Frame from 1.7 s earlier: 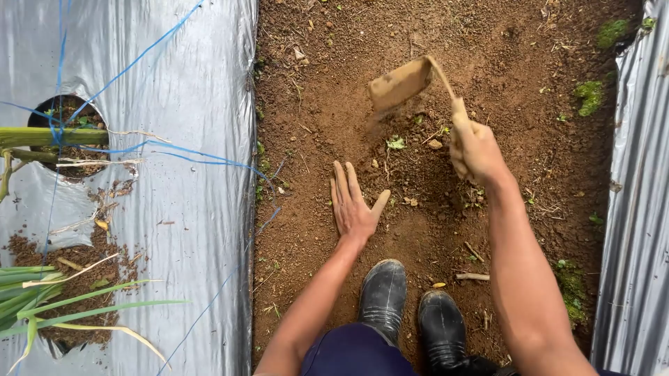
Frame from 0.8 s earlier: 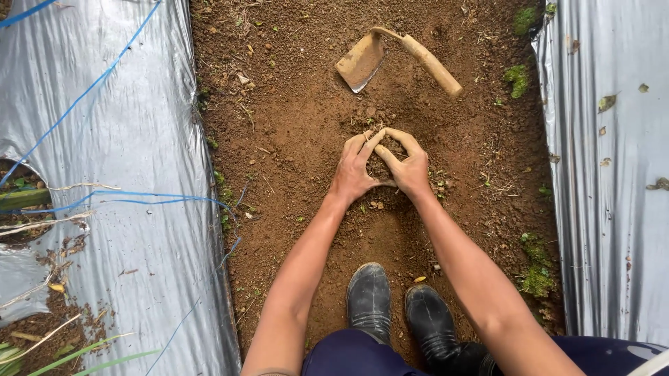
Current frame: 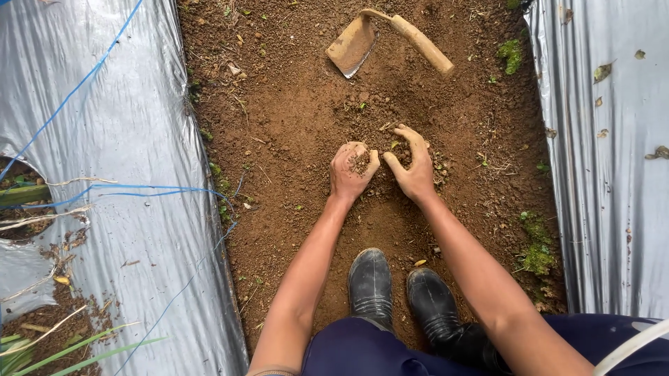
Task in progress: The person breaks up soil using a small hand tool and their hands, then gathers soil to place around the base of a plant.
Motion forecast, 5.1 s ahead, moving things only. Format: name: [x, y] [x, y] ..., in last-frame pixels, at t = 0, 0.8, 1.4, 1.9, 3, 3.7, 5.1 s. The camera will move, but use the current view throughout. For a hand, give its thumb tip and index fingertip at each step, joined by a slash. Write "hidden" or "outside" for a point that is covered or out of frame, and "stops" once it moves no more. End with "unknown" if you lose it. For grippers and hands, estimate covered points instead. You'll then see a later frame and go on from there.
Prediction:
left hand: [372, 155]/[365, 160] [367, 153]/[359, 165] [346, 177]/[355, 151] [363, 168]/[356, 175] [372, 168]/[349, 139] [385, 186]/[365, 186] [372, 190]/[362, 205]
right hand: [386, 155]/[396, 133] [411, 113]/[409, 142] [384, 166]/[377, 139] [395, 128]/[401, 152] [370, 156]/[369, 123] [412, 122]/[414, 123] [429, 121]/[428, 122]

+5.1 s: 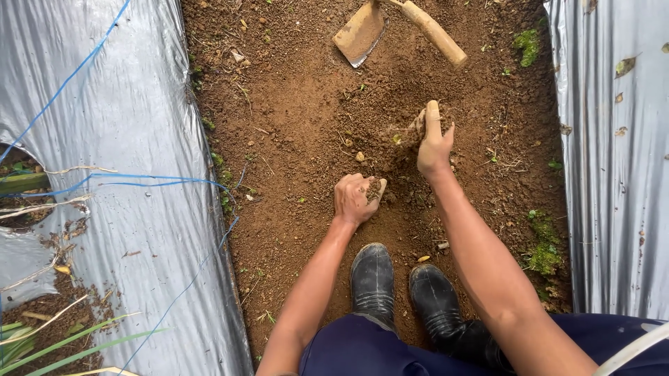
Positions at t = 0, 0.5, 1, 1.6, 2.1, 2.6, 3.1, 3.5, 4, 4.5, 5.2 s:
left hand: [377, 187]/[366, 202] [365, 203]/[366, 180] [371, 189]/[373, 184] [375, 195]/[373, 197] [398, 200]/[382, 165] [387, 166]/[372, 135] [362, 134]/[363, 133] [367, 144]/[347, 155] [338, 143]/[355, 155] [348, 145]/[359, 148] [364, 148]/[363, 141]
right hand: [439, 117]/[436, 118] [400, 130]/[402, 133] [401, 143]/[402, 129] [404, 137]/[400, 128] [399, 135]/[392, 131] [388, 150]/[395, 129] [401, 168]/[396, 167] [407, 127]/[392, 131] [415, 126]/[407, 149] [403, 128]/[398, 131] [364, 164]/[375, 146]

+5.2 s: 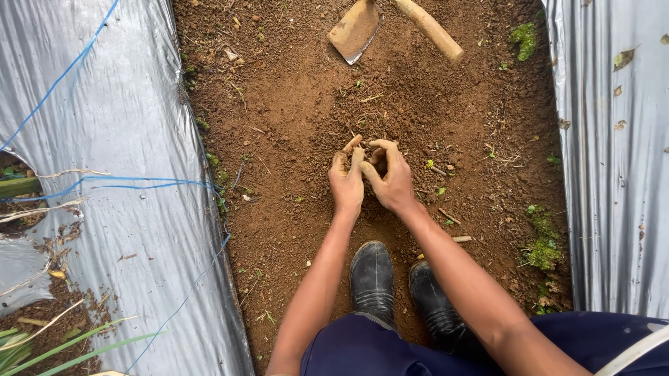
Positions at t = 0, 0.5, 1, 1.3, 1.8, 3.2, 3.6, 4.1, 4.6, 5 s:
left hand: [361, 148]/[361, 141] [372, 161]/[373, 152] [373, 163]/[373, 159] [372, 161]/[372, 161] [368, 158]/[362, 147] [379, 163]/[375, 153] [368, 156]/[365, 152] [363, 151]/[361, 144] [369, 151]/[366, 144] [368, 147]/[368, 142]
right hand: [362, 164]/[372, 145] [366, 157]/[385, 167] [375, 154]/[376, 172] [381, 151]/[377, 175] [376, 149]/[379, 148] [377, 149]/[386, 169] [372, 144]/[373, 156] [366, 143]/[371, 171] [369, 143]/[378, 167] [374, 143]/[380, 166]

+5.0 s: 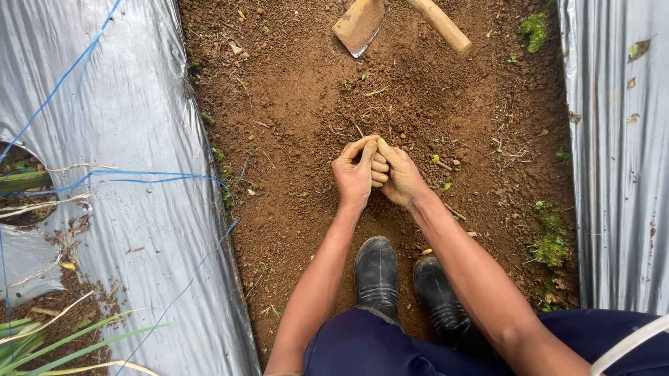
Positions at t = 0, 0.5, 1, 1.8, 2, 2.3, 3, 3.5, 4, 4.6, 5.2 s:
left hand: [373, 141]/[372, 136] [370, 142]/[372, 134] [374, 147]/[379, 140] [377, 145]/[380, 140] [378, 148]/[380, 144] [377, 149]/[378, 146] [394, 162]/[361, 144] [365, 146]/[348, 124] [363, 130]/[345, 136] [357, 141]/[370, 139] [358, 147]/[366, 158]
right hand: [379, 137]/[384, 160] [375, 139]/[367, 146] [372, 136]/[369, 161] [370, 139]/[378, 164] [373, 142]/[372, 165] [372, 145]/[371, 170] [388, 131]/[388, 120] [365, 132]/[371, 111] [386, 117]/[379, 135] [414, 117]/[400, 138] [393, 130]/[389, 130]

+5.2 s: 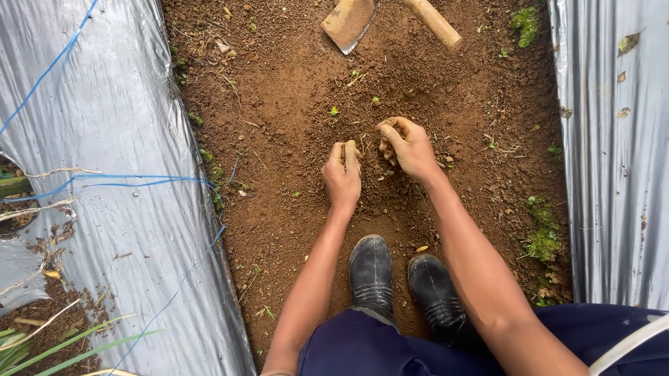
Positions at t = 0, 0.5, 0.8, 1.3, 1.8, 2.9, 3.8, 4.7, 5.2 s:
left hand: [349, 145]/[358, 155] [354, 165]/[342, 136] [347, 144]/[344, 130] [338, 130]/[353, 136] [371, 146]/[362, 121] [360, 139]/[356, 135] [333, 123]/[330, 111] [329, 133]/[322, 120] [331, 123]/[323, 139]
right hand: [384, 127]/[380, 127] [368, 149]/[364, 128] [362, 140]/[362, 127] [379, 161]/[378, 155] [384, 134]/[388, 123] [354, 132]/[350, 106] [340, 141]/[345, 122] [349, 138]/[344, 114] [370, 141]/[367, 130]

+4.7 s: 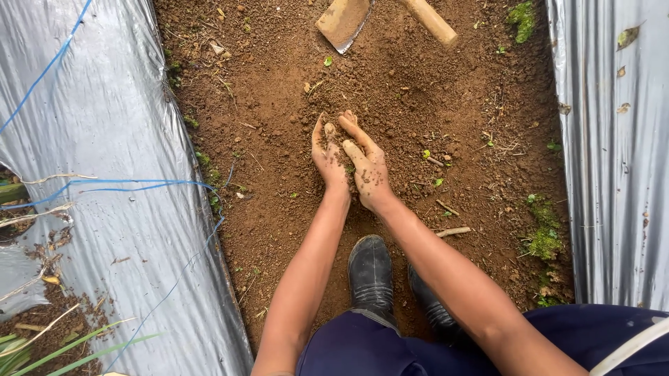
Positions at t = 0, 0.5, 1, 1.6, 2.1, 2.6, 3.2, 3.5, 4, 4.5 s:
handful of brown soil: hidden hidden hidden hidden hidden hidden hidden [373, 161] [367, 157] [395, 157]
left hand: [326, 134]/[319, 122] [326, 125]/[320, 140] [352, 135]/[345, 132] [348, 138]/[350, 137] [380, 175]/[348, 154] [337, 125]/[325, 116] [340, 128]/[334, 112] [350, 153]/[338, 136] [356, 154]/[356, 135] [385, 132]/[386, 126]
right hand: [345, 139]/[340, 115] [367, 142]/[364, 131] [382, 120]/[368, 138] [375, 126]/[374, 126] [322, 111]/[319, 91] [355, 126]/[353, 111] [377, 105]/[367, 123] [401, 143]/[409, 131] [380, 146]/[363, 134] [421, 142]/[410, 135]

